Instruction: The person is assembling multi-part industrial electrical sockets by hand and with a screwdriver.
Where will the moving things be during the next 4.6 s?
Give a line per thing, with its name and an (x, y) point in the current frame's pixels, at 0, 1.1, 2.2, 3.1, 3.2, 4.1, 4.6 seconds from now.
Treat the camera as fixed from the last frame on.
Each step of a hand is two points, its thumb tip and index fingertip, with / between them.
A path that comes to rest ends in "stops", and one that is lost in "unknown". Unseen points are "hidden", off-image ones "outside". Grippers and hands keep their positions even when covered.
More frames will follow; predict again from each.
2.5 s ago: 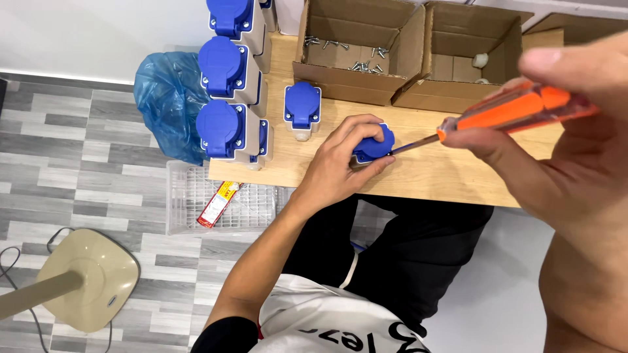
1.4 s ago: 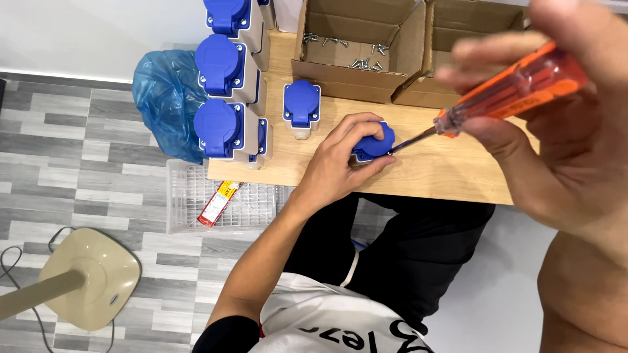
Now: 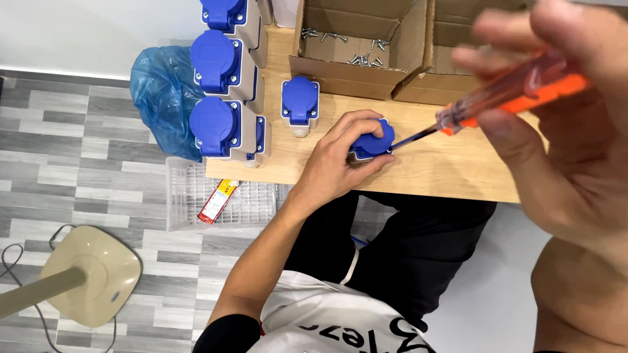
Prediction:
orange-handled screwdriver: (476, 108) (481, 106) (501, 93) (490, 112) (485, 104) (608, 128) (506, 120)
left hand: (394, 160)/(383, 138) (393, 160)/(381, 140) (393, 157)/(383, 135) (394, 155)/(383, 132) (392, 155)/(381, 133) (393, 155)/(380, 136) (401, 58)/(401, 29)
right hand: (496, 116)/(548, 16) (458, 125)/(500, 34) (447, 104)/(567, 26) (436, 118)/(542, 54) (437, 111)/(538, 34) outside (478, 143)/(476, 136)

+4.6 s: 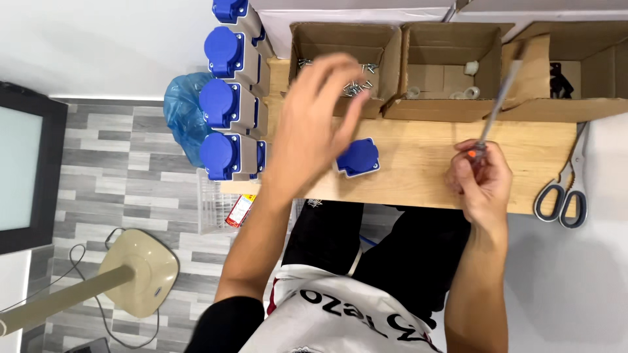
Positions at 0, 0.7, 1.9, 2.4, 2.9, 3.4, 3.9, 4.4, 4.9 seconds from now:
orange-handled screwdriver: (486, 135) (489, 133) (492, 129) (492, 129) (492, 127) (491, 128) (485, 133) (495, 203) (474, 186)
left hand: (366, 95)/(362, 73) (338, 66)/(352, 62) (351, 169)/(352, 165) (349, 175)/(349, 167) (346, 173)/(347, 165) (348, 169)/(349, 167) (350, 172)/(345, 166) (355, 177)/(353, 157) (356, 178)/(354, 158)
right hand: (459, 158)/(460, 150) (462, 156)/(462, 154) (463, 156)/(462, 154) (462, 155)/(463, 153) (461, 155)/(462, 154) (461, 155)/(462, 153) (458, 161)/(458, 142) (564, 236)/(559, 201) (540, 203)/(529, 176)

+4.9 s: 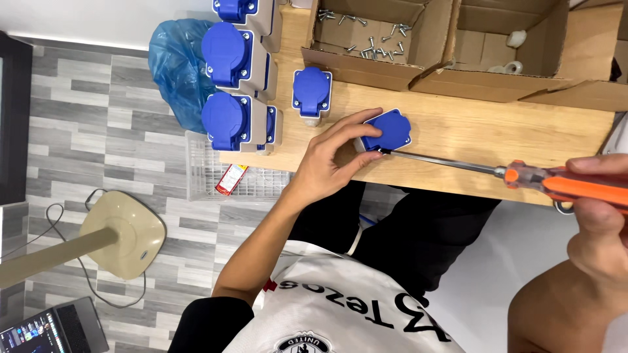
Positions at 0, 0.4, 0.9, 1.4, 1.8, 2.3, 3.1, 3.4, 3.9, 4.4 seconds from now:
orange-handled screwdriver: (510, 174) (504, 171) (444, 137) (453, 135) (453, 123) (455, 134) (461, 119) (461, 137) (454, 135) (455, 133)
right hand: (592, 200)/(573, 168) (576, 189)/(557, 164) (502, 163)/(526, 93) (458, 152)/(513, 79) (450, 154)/(475, 90) (433, 143)/(432, 117) (444, 136)/(483, 67) (436, 136)/(482, 81) (455, 145)/(514, 60) (417, 150)/(497, 71)

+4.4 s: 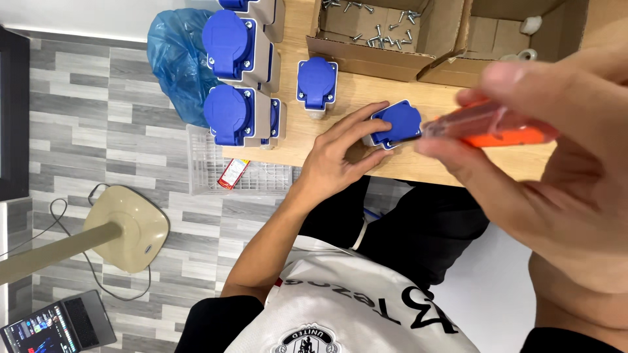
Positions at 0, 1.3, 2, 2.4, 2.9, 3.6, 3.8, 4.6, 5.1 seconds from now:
orange-handled screwdriver: (461, 126) (459, 114) (476, 124) (463, 128) (464, 161) (534, 220) (557, 148) (482, 109) (481, 108)
blue-lidded industrial socket: (396, 125) (395, 124) (396, 124) (396, 123) (396, 123) (395, 125) (395, 124) (408, 133) (407, 130)
left hand: (388, 153)/(388, 130) (388, 152)/(387, 129) (391, 153)/(389, 128) (390, 153)/(388, 128) (392, 151)/(389, 128) (394, 151)/(389, 129) (395, 151)/(387, 128) (402, 162)/(389, 142) (405, 160)/(399, 101)
right hand: (421, 144)/(508, 59) (450, 134)/(502, 41) (419, 128)/(551, 58) (432, 135)/(506, 55) (442, 143)/(477, 148) (615, 260)/(565, 190) (600, 100)/(547, 101) (440, 104)/(452, 86) (434, 110)/(449, 80)

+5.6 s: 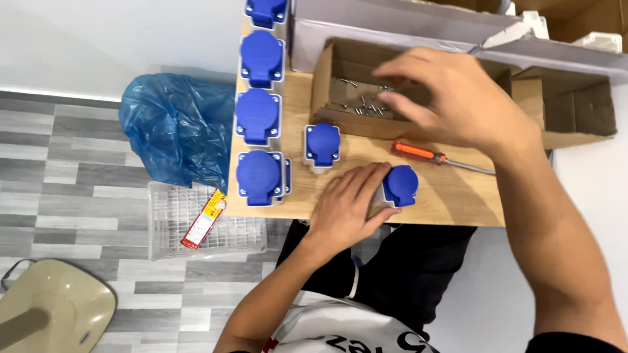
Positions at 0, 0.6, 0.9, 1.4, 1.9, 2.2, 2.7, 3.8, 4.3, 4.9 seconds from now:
orange-handled screwdriver: (440, 159) (440, 159) (440, 159) (440, 159) (440, 159) (440, 159) (440, 159) (440, 159) (490, 157) (516, 210)
blue-lidded industrial socket: (399, 186) (399, 186) (402, 186) (407, 186) (404, 196) (407, 197) (408, 194) (409, 196) (404, 195) (402, 196)
small silver screw: hidden hidden hidden hidden (439, 204) (432, 216) (421, 207) (416, 207) stops
left hand: (399, 210)/(387, 165) (393, 209)/(388, 165) (398, 210)/(394, 166) (409, 211)/(394, 166) (415, 229)/(402, 164) (415, 217)/(422, 174) (413, 213)/(418, 175) (416, 214)/(425, 184) (413, 212)/(419, 183) (413, 209)/(417, 184)
right hand: (382, 97)/(377, 74) (350, 115)/(347, 111) (357, 105)/(355, 107) (427, 107)/(425, 100) (438, 211)/(443, 198) (434, 212)/(434, 208) (420, 207)/(423, 209) (419, 167)/(426, 140) (493, 168)/(524, 144) (601, 219)/(577, 196)

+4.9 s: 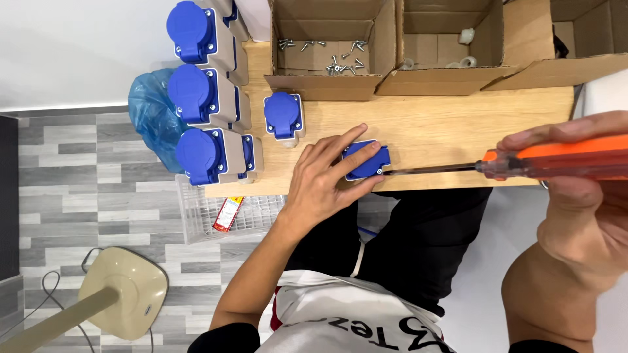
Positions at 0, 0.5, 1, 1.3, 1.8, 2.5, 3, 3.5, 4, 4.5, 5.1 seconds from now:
orange-handled screwdriver: (505, 164) (494, 162) (485, 164) (461, 163) (464, 161) (455, 137) (454, 134) (457, 134) (453, 138) (450, 139) (454, 132)
right hand: (571, 162)/(555, 136) (537, 157)/(536, 142) (516, 158)/(497, 140) (432, 173)/(447, 135) (413, 165)/(493, 143) (450, 138)/(497, 65) (467, 151)/(513, 61) (460, 148)/(517, 56) (461, 156)/(504, 80) (449, 161)/(513, 69) (437, 143)/(512, 78)

